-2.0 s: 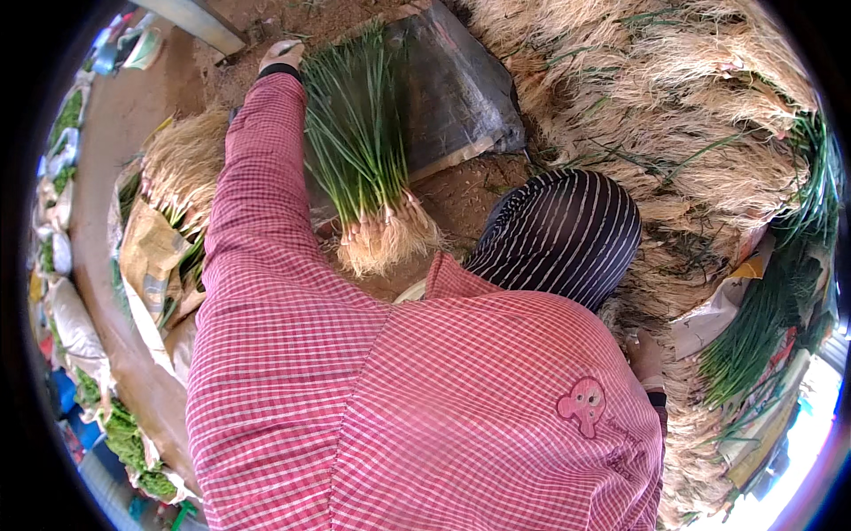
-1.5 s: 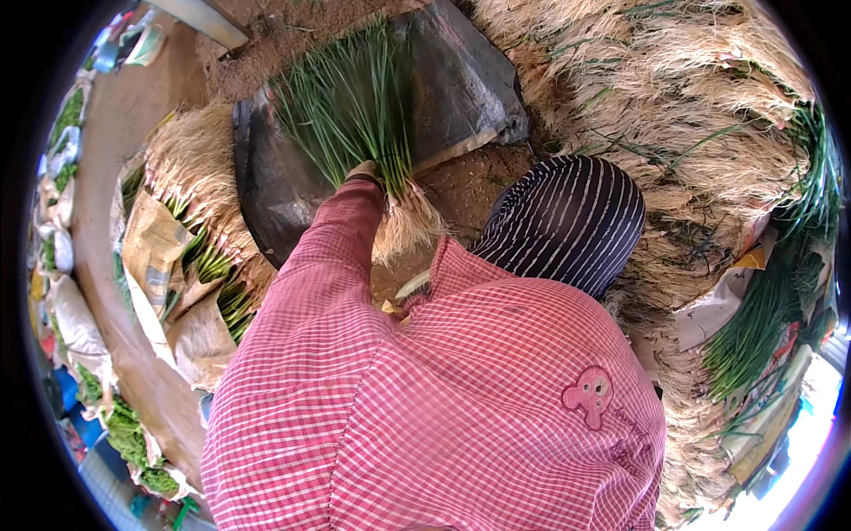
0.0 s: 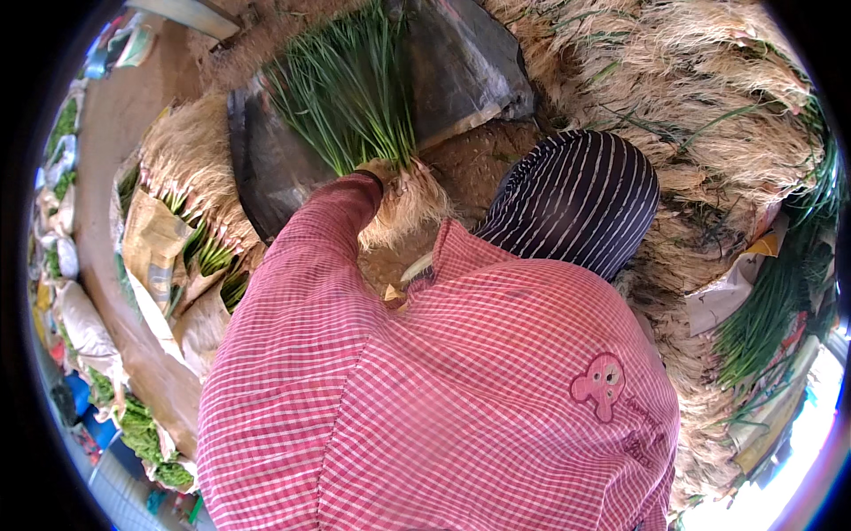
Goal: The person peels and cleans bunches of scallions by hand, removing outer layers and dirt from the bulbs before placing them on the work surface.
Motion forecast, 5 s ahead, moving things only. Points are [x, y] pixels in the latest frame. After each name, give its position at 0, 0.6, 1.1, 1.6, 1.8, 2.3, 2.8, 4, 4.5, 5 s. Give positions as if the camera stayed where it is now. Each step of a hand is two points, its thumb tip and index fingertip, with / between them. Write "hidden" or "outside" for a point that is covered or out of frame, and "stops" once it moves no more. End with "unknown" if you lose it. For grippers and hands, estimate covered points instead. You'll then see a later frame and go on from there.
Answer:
large bundle of cleaned scallions: [366, 122] [367, 122] [367, 123] [363, 121] [365, 124] [444, 55] stops
left hand: [387, 184]/[394, 175] [397, 183]/[397, 184] [398, 183]/[398, 174] [362, 149]/[365, 150] [359, 159]/[362, 159] [387, 229]/[377, 234] [381, 224]/[369, 226] [356, 188]/[354, 187] [462, 154]/[459, 146] [728, 302]/[729, 301]
right hand: [612, 316]/[622, 310] [612, 316]/[619, 310] [612, 316]/[620, 312] [613, 315]/[620, 311] [614, 315]/[619, 311] [616, 311]/[621, 307] [614, 310]/[619, 307] [614, 311]/[617, 311] [631, 316]/[630, 317] [715, 361]/[715, 363]

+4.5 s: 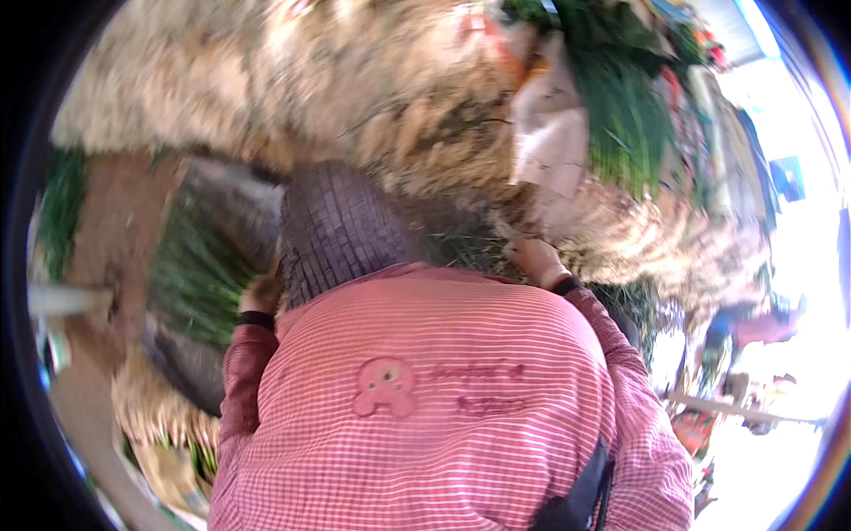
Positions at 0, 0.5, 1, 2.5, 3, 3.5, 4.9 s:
small bunch of scallions: hidden hidden [538, 163] [520, 149] [520, 153] [504, 144] [529, 163]
left hand: [275, 279]/[271, 274] [528, 165]/[538, 159] [531, 184]/[528, 185] [523, 170]/[521, 166] [520, 175]/[520, 177] [506, 158]/[512, 168] [528, 181]/[540, 182]
right hand: [514, 252]/[518, 252] [633, 198]/[636, 199] [543, 203]/[546, 199] [554, 200]/[541, 208] [536, 220]/[538, 208] [574, 182]/[559, 186] [546, 234]/[548, 219]

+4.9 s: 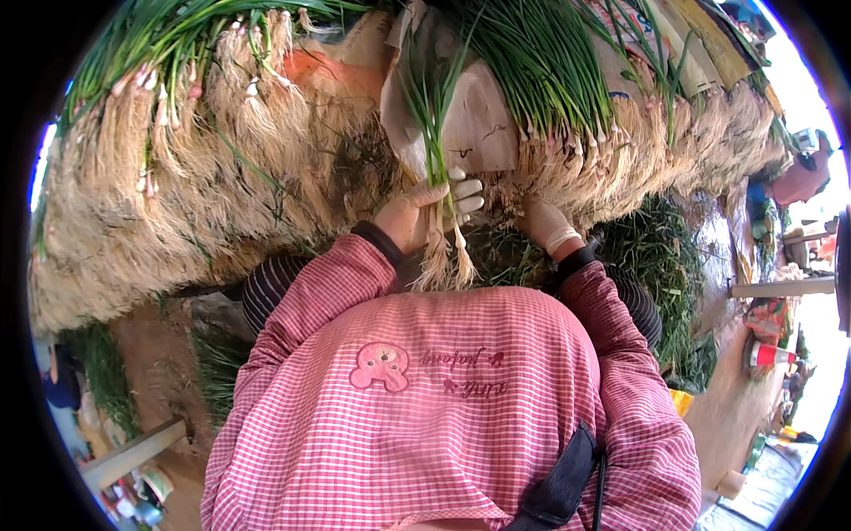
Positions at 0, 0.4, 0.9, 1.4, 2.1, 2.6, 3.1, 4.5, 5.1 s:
small bunch of scallions: [436, 162] [441, 148] [440, 149] [457, 156] [418, 134] [442, 161] [443, 168] [423, 150] [432, 168]
left hand: [443, 184]/[461, 171] [458, 165]/[464, 160] [459, 171]/[460, 169] [466, 193]/[462, 188] [433, 152]/[438, 161] [471, 189]/[475, 189] [470, 201]/[476, 202] [440, 176]/[454, 177] [461, 194]/[462, 199]
right hand: [508, 207]/[506, 188] [494, 207]/[471, 205] [517, 215]/[511, 205] [476, 135]/[483, 132] [567, 170]/[569, 167] [472, 218]/[483, 218] [511, 195]/[503, 196] [554, 145]/[569, 132] [476, 182]/[478, 173]

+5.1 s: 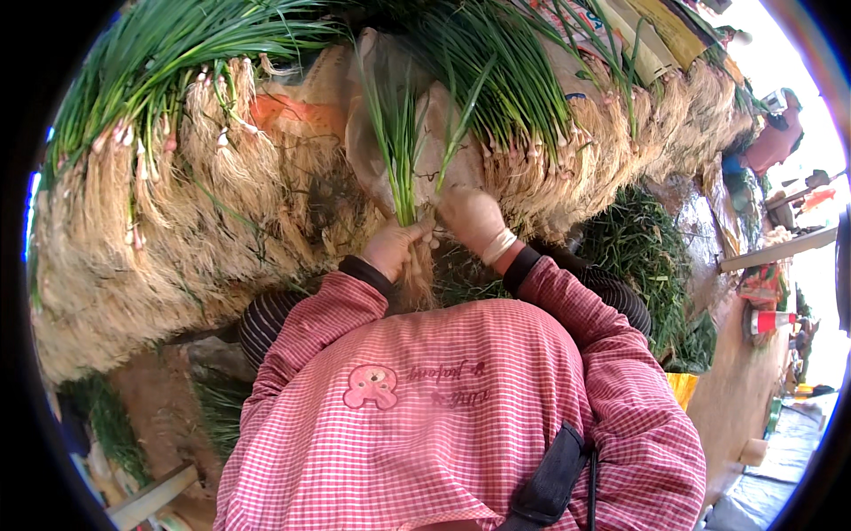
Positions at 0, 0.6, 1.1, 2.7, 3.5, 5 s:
left hand: [433, 218]/[435, 223] [429, 221]/[434, 227] [418, 209]/[426, 212] [419, 209]/[437, 213] [421, 213]/[424, 217] [410, 222]/[420, 219]
right hand: [448, 204]/[449, 195] [421, 187]/[425, 174] [500, 258]/[504, 256] [445, 170]/[445, 170] [451, 191]/[447, 193] [466, 242]/[457, 231]

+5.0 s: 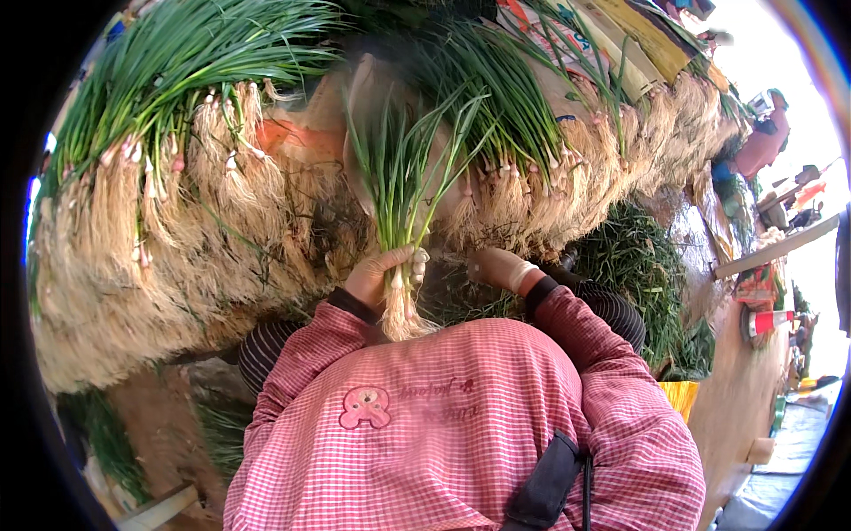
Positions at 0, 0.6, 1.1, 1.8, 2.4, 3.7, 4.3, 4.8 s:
small bunch of scallions: [396, 219] [390, 225] [389, 206] [422, 217] [344, 206] [369, 208] [380, 211] [380, 214]
left hand: [408, 245]/[418, 242] [410, 247]/[414, 244] [394, 251]/[399, 249] [410, 274]/[425, 260] [375, 229]/[385, 237] [391, 227]/[408, 219] [409, 231]/[423, 219] [405, 225]/[417, 235]
right hand: [462, 263]/[453, 253] [453, 232]/[448, 230] [419, 207]/[420, 198] [418, 214]/[413, 200] [467, 203]/[470, 194] [513, 166]/[512, 156] [472, 154]/[482, 147] [416, 190]/[420, 193]

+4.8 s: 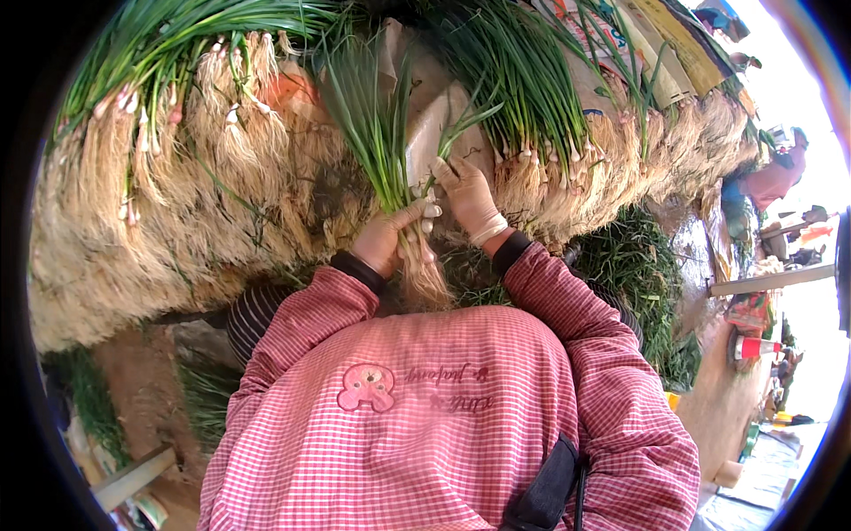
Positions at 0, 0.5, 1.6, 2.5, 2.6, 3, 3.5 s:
small bunch of scallions: [392, 186] [385, 195] [353, 174] [395, 195] [396, 197] [394, 196] [386, 191]
left hand: [418, 200]/[430, 213] [408, 219]/[423, 229] [375, 189]/[397, 187] [418, 223]/[429, 230] [418, 224]/[431, 229] [411, 224]/[427, 228] [392, 196]/[419, 212]
right hand: [434, 165]/[436, 168] [479, 213]/[475, 205] [511, 152]/[530, 146] [441, 252]/[429, 252] [455, 197]/[434, 200] [435, 175]/[419, 180] [500, 182]/[487, 186]

